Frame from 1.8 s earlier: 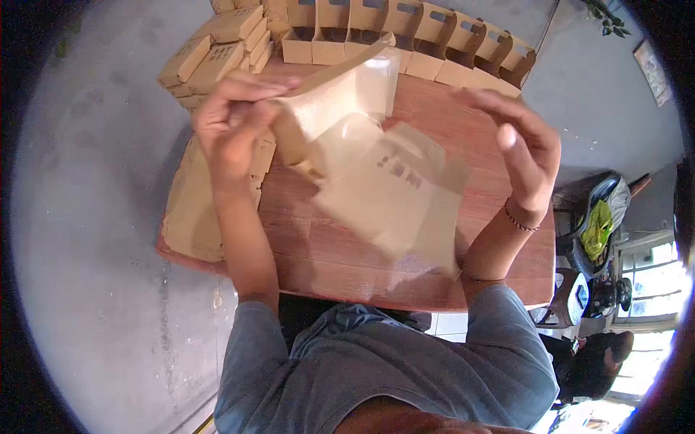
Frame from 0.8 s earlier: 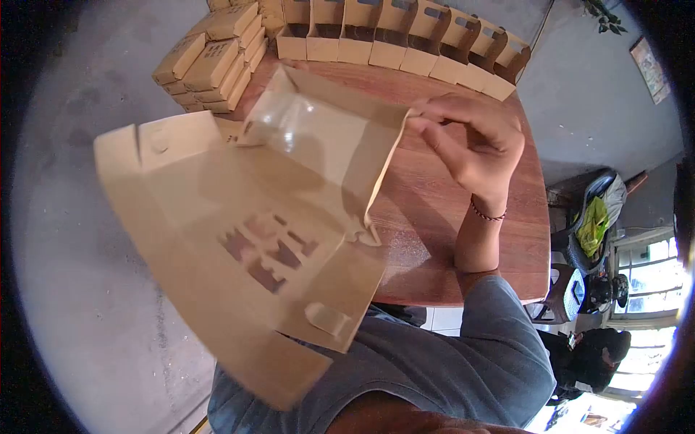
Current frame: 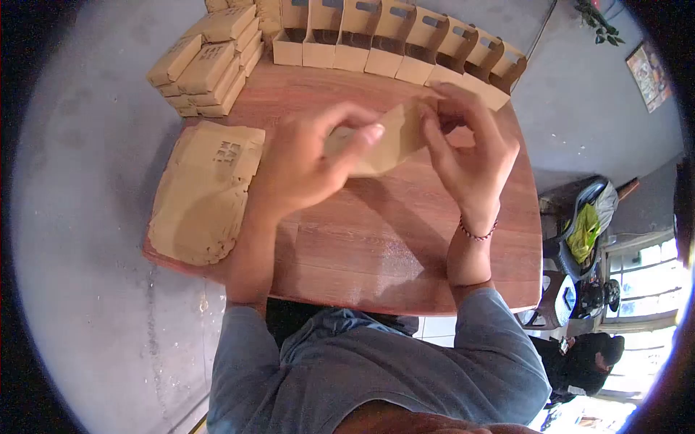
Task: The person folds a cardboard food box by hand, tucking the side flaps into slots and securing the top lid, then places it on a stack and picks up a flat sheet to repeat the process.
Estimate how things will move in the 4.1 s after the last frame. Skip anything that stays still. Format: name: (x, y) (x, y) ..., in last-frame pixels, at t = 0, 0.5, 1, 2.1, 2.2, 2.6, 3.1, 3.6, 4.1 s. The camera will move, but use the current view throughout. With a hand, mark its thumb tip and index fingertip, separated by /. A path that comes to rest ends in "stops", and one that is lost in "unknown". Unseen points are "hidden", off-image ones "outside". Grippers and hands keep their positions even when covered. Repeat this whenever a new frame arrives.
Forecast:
brown cardboard food box: (380, 141) (354, 150) (354, 159) (311, 156) (312, 152) (311, 133) (325, 96) (358, 89) (373, 128)
left hand: (369, 123)/(363, 107) (353, 128)/(349, 131) (359, 138)/(353, 137) (364, 179)/(359, 171) (360, 176)/(356, 169) (355, 175)/(356, 168) (338, 140)/(357, 129) (343, 113)/(321, 73) (314, 115)/(337, 84)
right hand: (430, 114)/(436, 89) (398, 129)/(393, 110) (400, 149)/(396, 139) (378, 181)/(376, 157) (373, 183)/(373, 158) (369, 186)/(371, 166) (370, 164)/(376, 142) (380, 153)/(394, 136) (372, 154)/(373, 126)

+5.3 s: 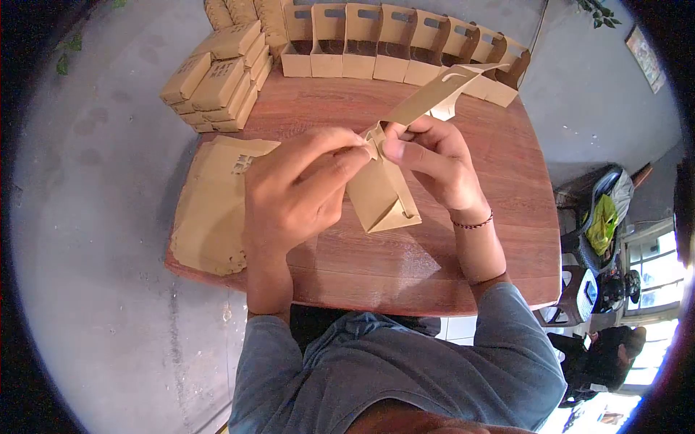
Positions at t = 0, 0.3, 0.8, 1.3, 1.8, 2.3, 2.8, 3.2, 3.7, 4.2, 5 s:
brown cardboard food box: (391, 163) (384, 163) (378, 166) (388, 161) (381, 155) (405, 136) (401, 123) (390, 111) (400, 110) (408, 144) (398, 163)
left hand: (343, 154)/(362, 149) (336, 157)/(357, 152) (329, 166)/(353, 157) (340, 163)/(374, 147) (358, 147)/(348, 105) (343, 142)/(311, 159) (325, 130)/(287, 157) (301, 124)/(266, 159) (320, 135)/(291, 151) (393, 166)/(376, 128) (367, 156)/(355, 151)
right hand: (387, 144)/(377, 144) (379, 144)/(372, 146) (378, 150)/(369, 149) (387, 136)/(383, 126) (388, 149)/(404, 142) (388, 165)/(386, 135) (390, 150)/(394, 131) (519, 114)/(473, 97) (501, 134)/(493, 132) (426, 126)/(428, 126) (403, 157)/(408, 149)

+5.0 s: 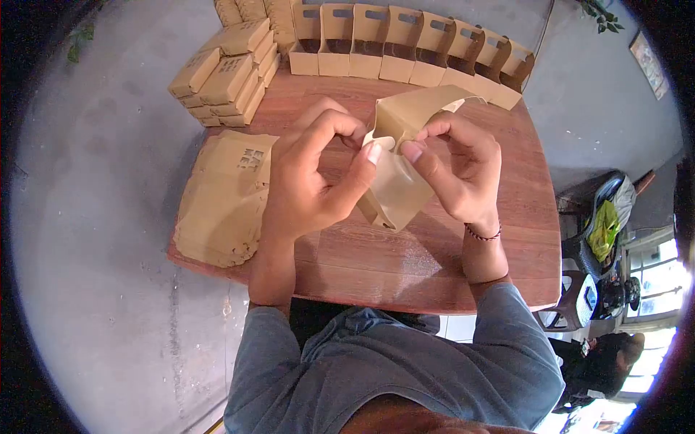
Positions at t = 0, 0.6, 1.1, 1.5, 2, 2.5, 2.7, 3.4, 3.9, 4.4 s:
brown cardboard food box: (402, 154) (398, 154) (395, 156) (399, 155) (404, 154) (401, 153) (399, 153) (390, 157) (382, 154) (382, 167)
left hand: (373, 146)/(361, 141) (375, 142)/(360, 134) (376, 143)/(362, 134) (374, 139)/(363, 130) (376, 135)/(362, 130) (383, 142)/(374, 136) (385, 143)/(374, 136) (377, 136)/(368, 134) (366, 141)/(353, 137) (381, 138)/(376, 100)
right hand: (407, 148)/(411, 141) (402, 149)/(407, 143) (399, 148)/(402, 141) (401, 147)/(404, 139) (398, 147)/(404, 139) (403, 149)/(412, 141) (405, 147)/(413, 142) (405, 141)/(407, 133) (391, 141)/(392, 136) (386, 146)/(390, 140)

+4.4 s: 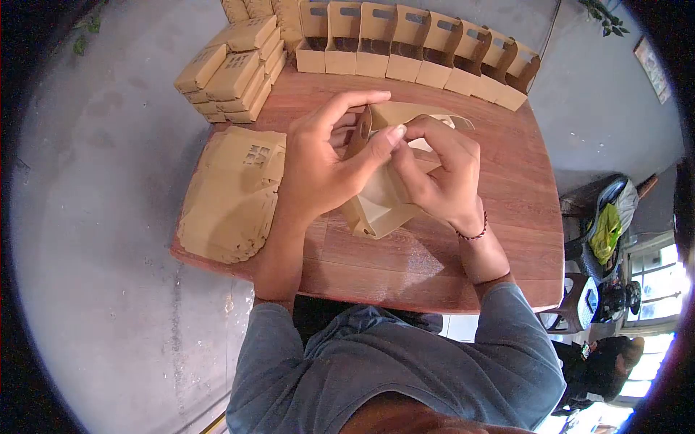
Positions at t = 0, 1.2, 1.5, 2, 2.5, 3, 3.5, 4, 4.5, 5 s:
brown cardboard food box: (393, 165) (396, 163) (396, 161) (360, 143) (357, 140) (388, 151) (379, 160) (373, 170) stops
left hand: (393, 136)/(388, 98) (382, 132)/(385, 102) (364, 127)/(377, 98) (283, 89)/(291, 62) (280, 85)/(278, 58) (373, 102)/(361, 86) (377, 113)/(372, 94) (380, 123)/(373, 101) (379, 129)/(374, 99) (379, 132)/(381, 96)
right hand: (398, 144)/(401, 139) (387, 129)/(379, 132) (387, 128)/(379, 128) (415, 244)/(408, 231) (443, 101)/(449, 93) (426, 118)/(432, 111) (410, 121)/(418, 118) (405, 127)/(413, 123) (403, 131)/(409, 129) (401, 133)/(407, 128)

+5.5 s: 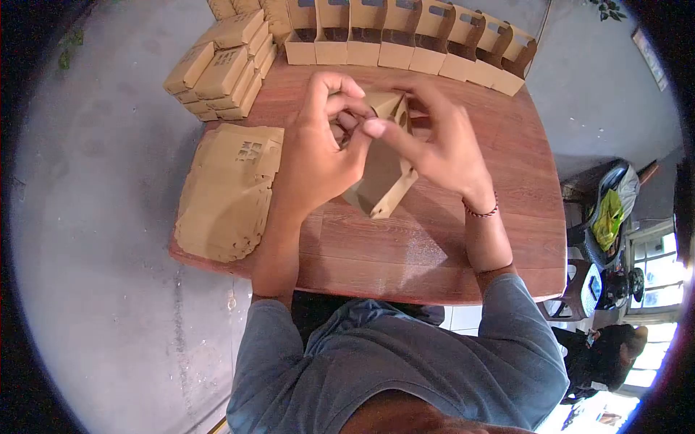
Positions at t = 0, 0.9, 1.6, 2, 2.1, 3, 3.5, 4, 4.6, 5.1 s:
brown cardboard food box: (380, 154) (349, 142) (366, 84) (348, 80) (346, 77) (308, 88) (305, 90) (294, 88) (404, 154) (443, 138)
left hand: (371, 118)/(352, 91) (361, 112)/(349, 100) (241, 144)/(279, 61) (231, 153)/(304, 77) (237, 152)/(305, 78) (267, 118)/(300, 66) (248, 122)/(292, 70) (241, 164)/(329, 74) (377, 196)/(396, 146) (341, 259)/(386, 109)
right hand: (374, 117)/(391, 89) (390, 102)/(391, 83) (504, 133)/(530, 75) (425, 196)/(486, 134) (418, 200)/(476, 135) (360, 185)/(382, 167) (355, 195)/(373, 178) (346, 185)/(357, 172) (424, 187)/(448, 52) (480, 162)/(472, 81)

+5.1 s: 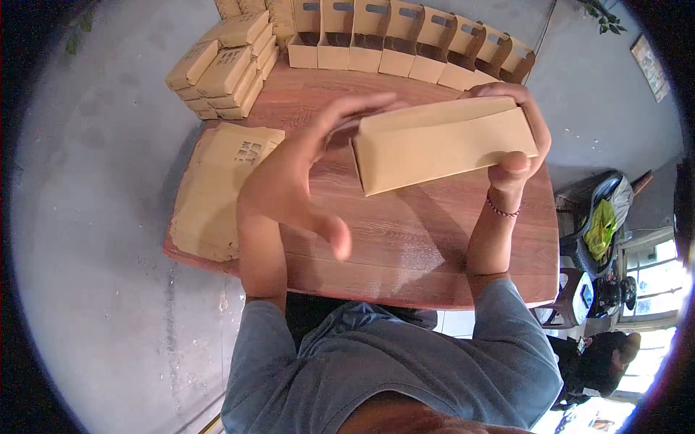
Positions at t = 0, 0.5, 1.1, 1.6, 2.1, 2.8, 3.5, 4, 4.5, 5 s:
brown cardboard food box: (445, 143) (405, 106) (313, 65) (215, 64) (215, 60) (211, 59) stops
left hand: (350, 253)/(394, 113) (383, 164)/(348, 70) (316, 106)/(259, 56) (366, 286)/(379, 207) (354, 255)/(352, 165) (354, 241)/(354, 159) (346, 243)/(344, 158) (324, 217)/(317, 134) (319, 223)/(311, 135) (341, 224)/(332, 140)
right hand: (481, 165)/(474, 90) (527, 169)/(492, 51) (349, 74)/(346, 71) (219, 38)/(232, 47) (210, 84)/(221, 57) (200, 81)/(207, 55) (193, 61)/(207, 36) (192, 67)/(214, 41) (185, 30)/(196, 19) (350, 159)/(349, 135)

